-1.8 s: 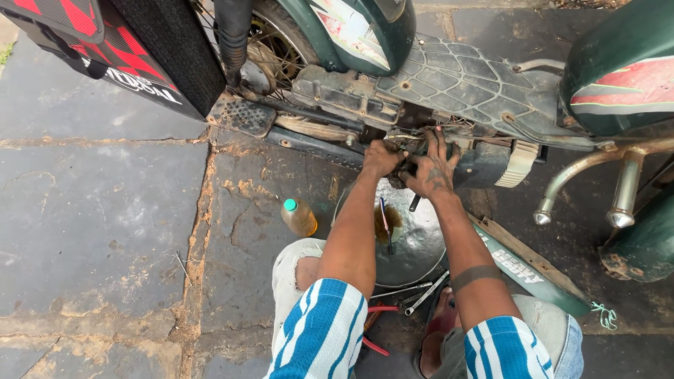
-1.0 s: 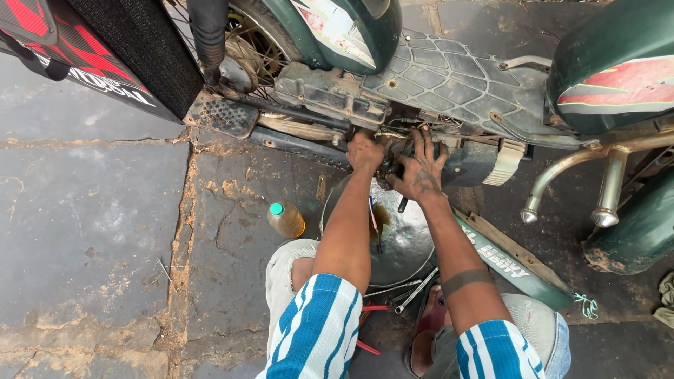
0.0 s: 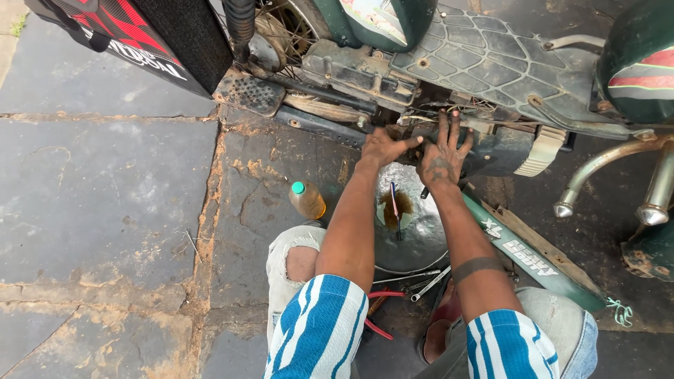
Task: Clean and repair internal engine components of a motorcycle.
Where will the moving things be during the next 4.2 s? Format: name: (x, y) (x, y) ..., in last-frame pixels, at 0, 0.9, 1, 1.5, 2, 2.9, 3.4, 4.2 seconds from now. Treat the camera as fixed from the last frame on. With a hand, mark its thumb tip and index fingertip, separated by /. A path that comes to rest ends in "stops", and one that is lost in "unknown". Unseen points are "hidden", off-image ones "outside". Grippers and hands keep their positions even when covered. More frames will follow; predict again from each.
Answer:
red-handled pliers: (376, 312) (376, 312) (376, 312) (376, 312) (374, 280) (355, 275) (347, 273) (432, 200)
small dark metal carburetor: (409, 149) (424, 152) (424, 147) (422, 145) (422, 148) (426, 141) (422, 139) (420, 136)
left hand: (420, 137)/(384, 133) (427, 161)/(416, 153) (429, 162)/(418, 153) (428, 152)/(417, 143) (421, 154)/(406, 120) (420, 158)/(411, 113) (433, 154)/(402, 106) (433, 142)/(390, 119)
right hand: (421, 153)/(423, 149) (366, 305)/(368, 285) (363, 317)/(367, 293) (364, 331)/(373, 300) (375, 327)/(378, 292) (371, 331)/(369, 325) (368, 314)/(375, 307) (453, 227)/(445, 189)

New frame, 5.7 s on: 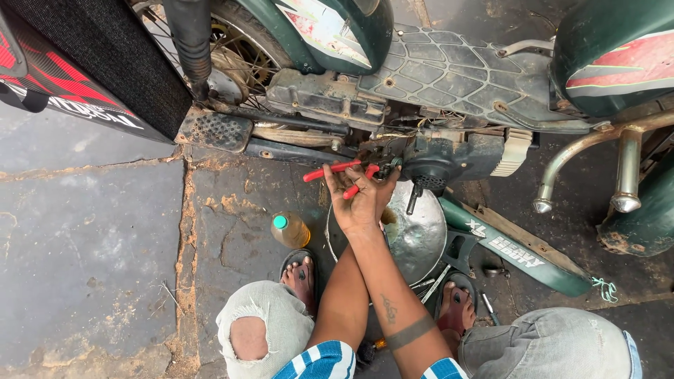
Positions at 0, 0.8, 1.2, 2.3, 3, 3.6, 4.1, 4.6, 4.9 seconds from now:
red-handled pliers: (353, 175) (367, 176) (360, 174) (351, 167) (385, 177) (382, 185) (394, 271) (394, 346) (394, 346)
left hand: (339, 169)/(371, 153) (383, 179)/(388, 162) (351, 180)/(347, 165) (324, 164)/(328, 147) (374, 168)/(363, 151) (392, 168)/(372, 147) (394, 170)/(373, 142) (393, 168)/(368, 141) (392, 164)/(367, 145)
right hand: (351, 175)/(396, 165) (378, 177)/(366, 173) (365, 174)/(355, 167) (348, 159)/(341, 153) (406, 175)/(372, 173) (398, 194)/(357, 190) (390, 307)/(382, 294) (367, 318)/(374, 297) (410, 210)/(404, 178)

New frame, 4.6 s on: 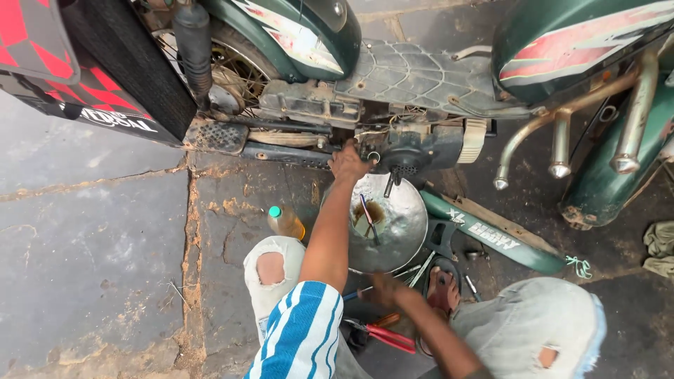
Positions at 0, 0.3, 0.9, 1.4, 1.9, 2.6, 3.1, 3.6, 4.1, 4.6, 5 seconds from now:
left hand: (376, 163)/(353, 141) (377, 161)/(354, 146) (369, 169)/(370, 147) (359, 162)/(372, 146) (362, 158)/(374, 142) (370, 151)/(376, 143) stops
right hand: (360, 303)/(367, 286) (385, 189)/(380, 163) (380, 169)/(396, 151) (364, 168)/(385, 159) (360, 159)/(390, 157) (366, 158)/(385, 162) (366, 158)/(382, 163) (367, 160)/(383, 167) (366, 163)/(385, 168) (367, 161)/(385, 163) (367, 161)/(387, 162)

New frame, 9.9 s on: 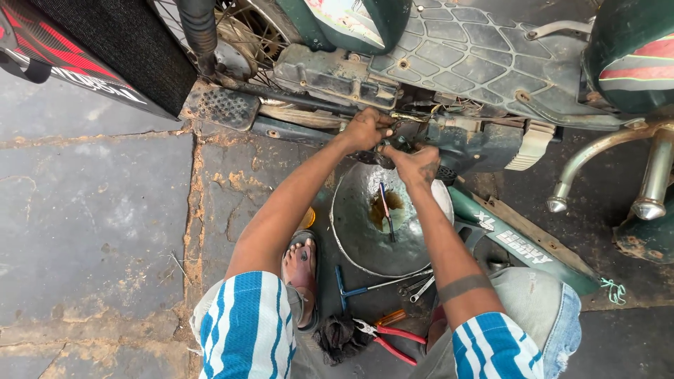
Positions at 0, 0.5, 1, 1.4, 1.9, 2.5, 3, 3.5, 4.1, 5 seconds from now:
left hand: (391, 131)/(388, 122) (390, 137)/(393, 126) (393, 134)/(389, 123) (394, 136)/(403, 130) (396, 136)/(391, 125) (392, 137)/(387, 125) (394, 138)/(393, 127) (391, 138)/(393, 130) (393, 137)/(394, 128) (390, 137)/(392, 125)
right hand: (380, 150)/(399, 155) (385, 149)/(401, 160) (382, 150)/(404, 161) (394, 149)/(409, 157) (385, 150)/(405, 162) stops

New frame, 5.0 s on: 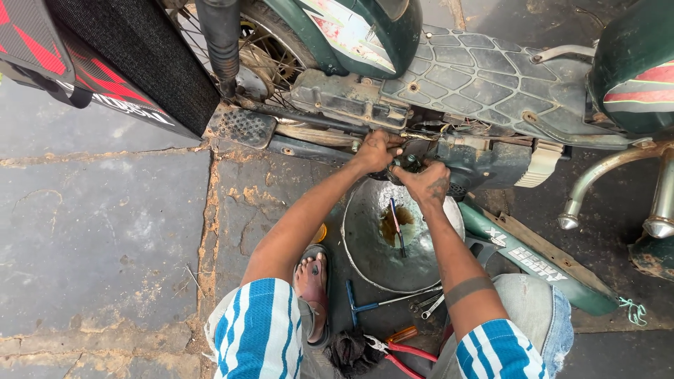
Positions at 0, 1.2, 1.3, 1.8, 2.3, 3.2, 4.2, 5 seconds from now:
right hand: (394, 169)/(412, 168) (394, 169)/(412, 168) (396, 169)/(410, 170) (396, 168)/(411, 169) (396, 168)/(411, 168) (397, 169)/(414, 167) (390, 175)/(408, 185) (395, 175)/(427, 169)

